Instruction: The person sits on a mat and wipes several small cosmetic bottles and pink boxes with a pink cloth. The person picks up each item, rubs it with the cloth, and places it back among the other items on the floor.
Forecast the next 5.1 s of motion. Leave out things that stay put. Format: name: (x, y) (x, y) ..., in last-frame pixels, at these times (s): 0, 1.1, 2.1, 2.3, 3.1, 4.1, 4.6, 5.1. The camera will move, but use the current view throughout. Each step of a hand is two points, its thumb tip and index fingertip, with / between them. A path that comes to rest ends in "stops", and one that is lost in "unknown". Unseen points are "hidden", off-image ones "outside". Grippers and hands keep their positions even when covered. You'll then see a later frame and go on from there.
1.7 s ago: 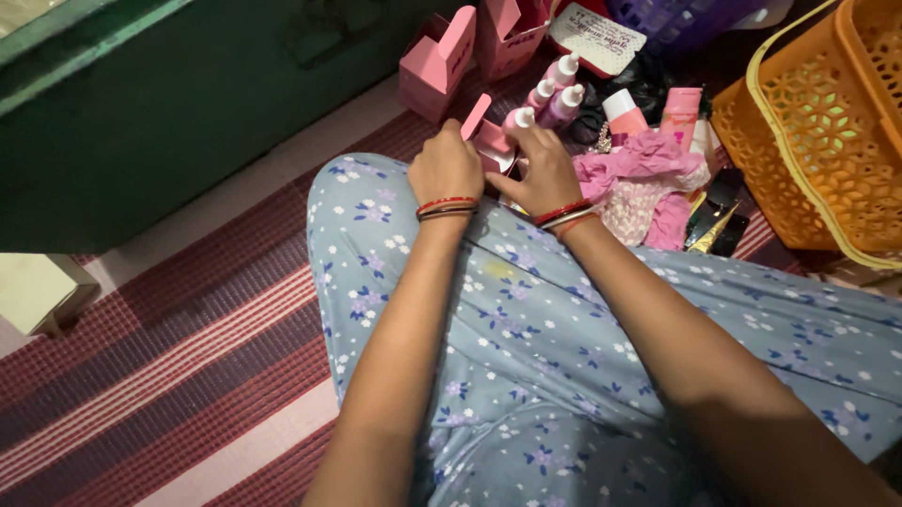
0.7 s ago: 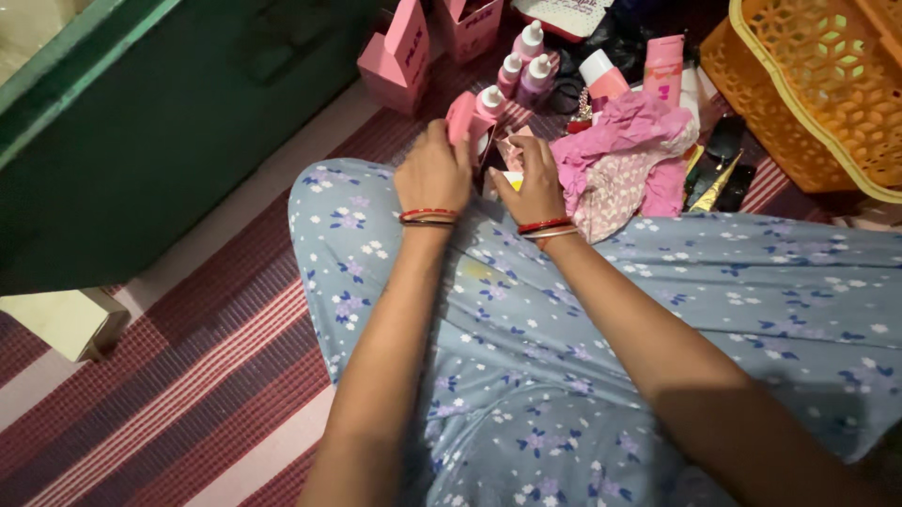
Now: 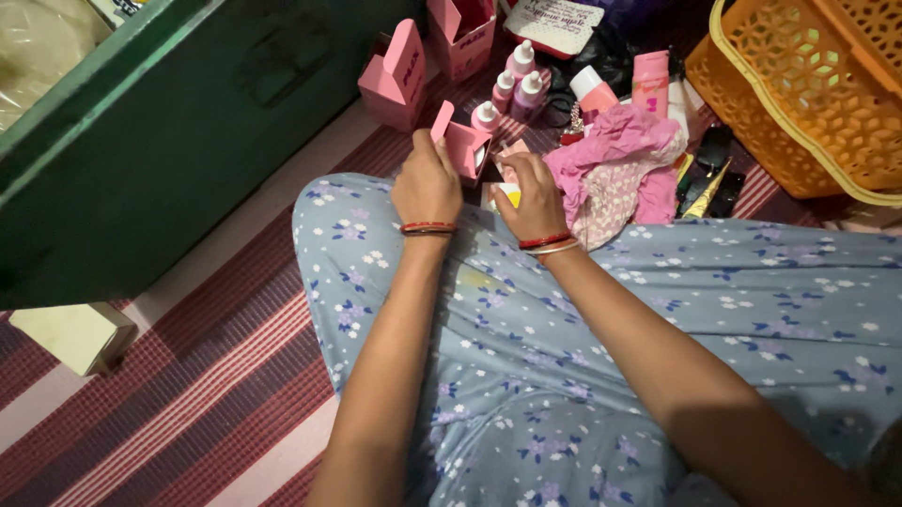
left hand: (443, 140)/(431, 147) (482, 172)/(459, 132) (474, 167)/(464, 154) (475, 167)/(466, 151) (471, 165)/(456, 142) (473, 176)/(457, 147) (478, 184)/(429, 142) (467, 179)/(441, 158)
right hand: (496, 189)/(504, 162) (494, 206)/(488, 163) (493, 207)/(484, 153) (493, 207)/(482, 154) (485, 211)/(480, 156) (493, 192)/(484, 159) (564, 159)/(581, 143) (598, 152)/(611, 156)

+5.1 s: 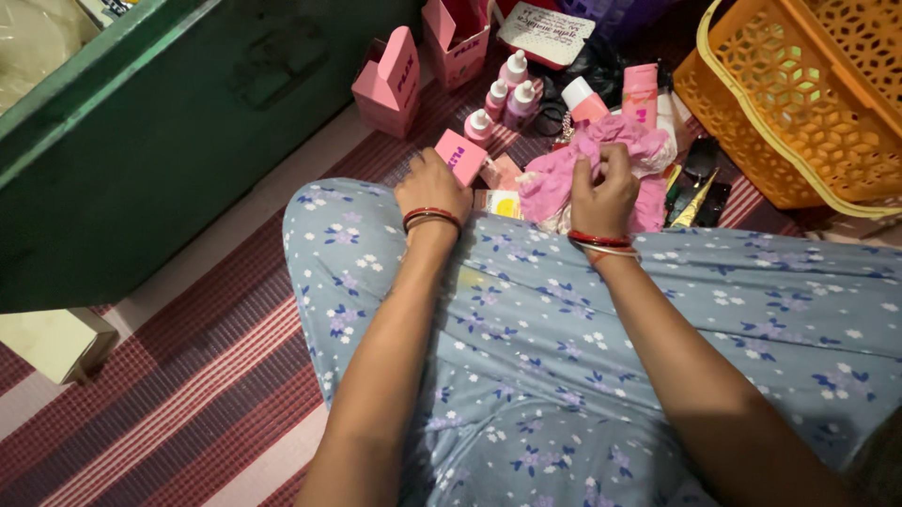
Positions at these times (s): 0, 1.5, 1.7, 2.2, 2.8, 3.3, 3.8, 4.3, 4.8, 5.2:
small pink PLIX box: (459, 156) (511, 167) (503, 173) (517, 161) (514, 164) (510, 165) (514, 166) (516, 165) (515, 161) (518, 168)
pink cloth with dotted patch: (595, 169) (612, 162) (610, 163) (604, 164) (599, 172) (589, 172) (604, 167) (590, 168) (585, 178) (705, 109)
left hand: (457, 183)/(432, 163) (496, 188)/(497, 142) (492, 175)/(497, 142) (500, 185)/(496, 137) (511, 199)/(495, 136) stops
right hand: (582, 158)/(595, 162) (498, 185)/(533, 125) (490, 195)/(513, 130) (506, 224)/(510, 179) (574, 172)/(608, 143) (630, 159)/(672, 120) (675, 161)/(655, 166) (618, 139)/(639, 128) (626, 152)/(631, 150) (788, 85)/(824, 51)

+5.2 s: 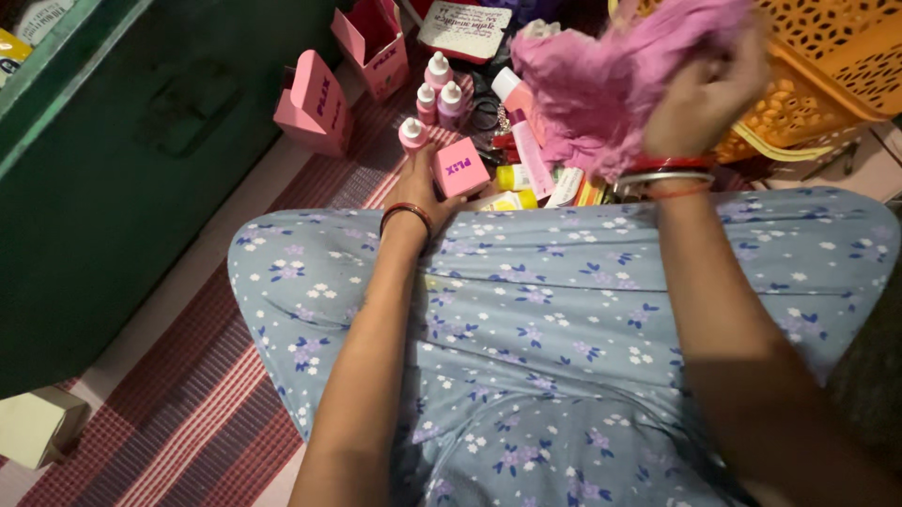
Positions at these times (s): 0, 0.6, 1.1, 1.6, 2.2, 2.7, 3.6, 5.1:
small pink PLIX box: (459, 168) (461, 167) (454, 157) (451, 170) (447, 168) (456, 163) (451, 171) (436, 141)
pink cloth with dotted patch: (620, 85) (540, 131) (543, 159) (560, 158) (550, 156) (544, 157) (545, 158) (552, 151)
left hand: (461, 204)/(431, 145) (461, 203)/(430, 145) (448, 201)/(427, 149) (457, 207)/(430, 151) (458, 202)/(430, 147) (458, 198)/(428, 148) (461, 210)/(430, 158) (445, 171)/(406, 133)
right hand: (692, 50)/(719, 11) (563, 91)/(554, 88) (446, 202)/(446, 168) (458, 149)/(471, 115) (448, 172)/(453, 162) (450, 192)/(456, 183) (451, 159)/(460, 152) (557, 170)/(570, 161)

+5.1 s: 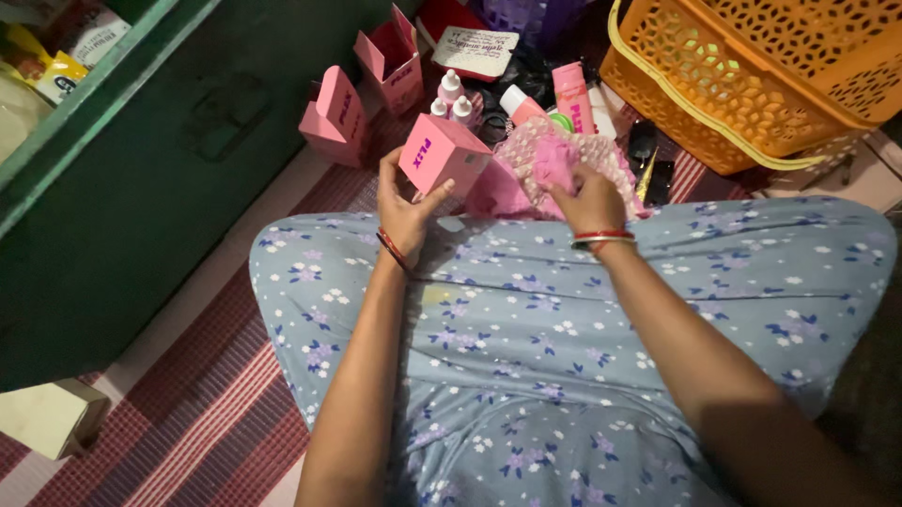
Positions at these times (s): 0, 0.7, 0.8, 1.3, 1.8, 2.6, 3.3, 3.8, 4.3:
small pink PLIX box: (443, 158) (438, 191) (424, 188) (435, 195) (417, 187) (456, 163) (436, 164) (448, 171) (432, 182)
pink cloth with dotted patch: (552, 169) (535, 177) (522, 179) (523, 183) (509, 175) (550, 171) (513, 180) (545, 177) (529, 179)
left hand: (451, 185)/(415, 150) (406, 173)/(439, 161) (391, 170)/(429, 159) (406, 160)/(435, 152) (395, 161)/(423, 138) (383, 158)/(437, 153) (405, 169)/(428, 156) (402, 163)/(436, 151) (414, 166)/(444, 151)
right hand: (557, 186)/(570, 178) (441, 223)/(453, 174) (427, 259)/(439, 193) (452, 193)/(452, 164) (403, 214)/(415, 151) (487, 159)/(484, 156) (415, 216)/(408, 175) (476, 155)/(457, 139) (429, 200)/(450, 148)

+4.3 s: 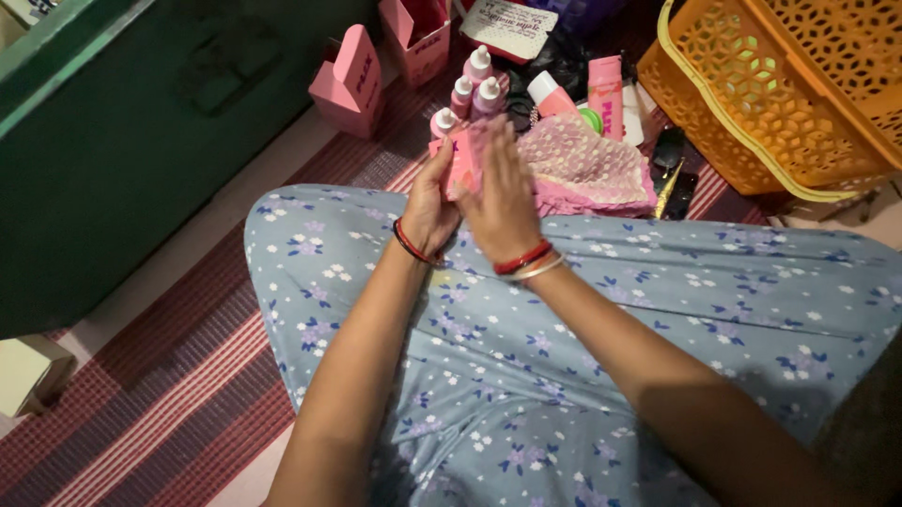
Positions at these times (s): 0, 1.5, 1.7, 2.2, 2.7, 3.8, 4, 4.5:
small pink PLIX box: (462, 161) (493, 183) (492, 188) (478, 186) (499, 166) outside (865, 100) (789, 147)
pink cloth with dotted patch: (571, 169) (593, 172) (600, 176) (587, 174) (567, 165) (569, 185) stops
left hand: (446, 141)/(478, 128) (464, 148)/(502, 151) (468, 150)/(508, 159) (464, 146)/(503, 150) (469, 143)/(491, 138) outside (844, 116)/(873, 81) (785, 123)/(811, 103)
right hand: (460, 180)/(489, 126) (525, 124)/(526, 148) (532, 116)/(537, 149) (497, 140)/(501, 154) (575, 129)/(576, 132) outside outside outside

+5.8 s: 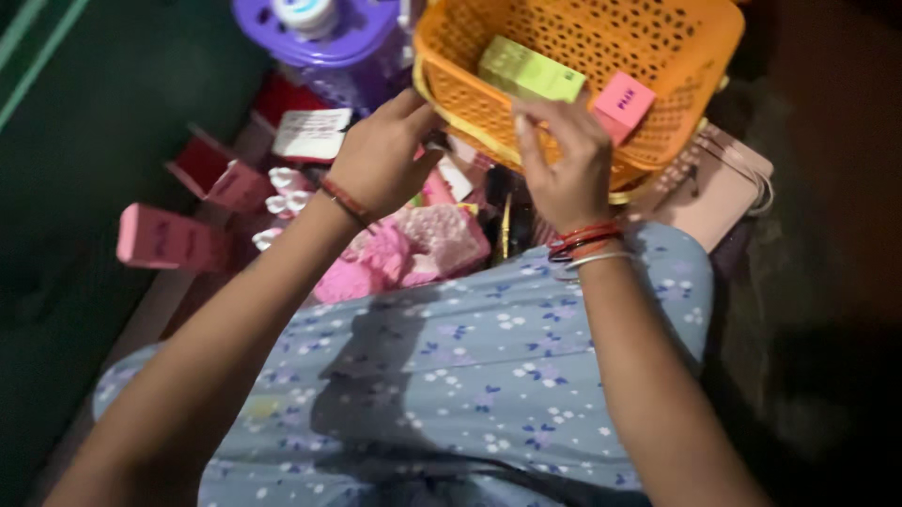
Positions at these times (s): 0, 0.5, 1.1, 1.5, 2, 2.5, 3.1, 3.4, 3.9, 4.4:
pink cloth with dotted patch: (402, 253) (402, 253) (402, 253) (381, 267) (394, 258) (332, 289) stops
pink PLIX box with raised lid: (176, 239) (176, 239) (181, 252) (199, 245) (255, 281) (289, 285) (293, 290) (293, 294) (294, 294) (296, 245)
left hand: (437, 155)/(447, 117) (238, 283)/(227, 272) (188, 274)/(134, 277) (184, 269)/(184, 268) (183, 288)/(202, 287) (240, 264)/(257, 276) (233, 252)/(256, 272) (227, 253)/(251, 275) (223, 251)/(247, 272) (238, 256)/(257, 239)
right hand: (526, 121)/(523, 111) (410, 217)/(411, 204) (270, 286)/(268, 266) (343, 262)/(349, 243) (379, 270)/(388, 255) (274, 307)/(278, 302) (275, 344)/(246, 263) (277, 354)/(249, 267) (291, 354)/(260, 272) (279, 300)/(282, 240)

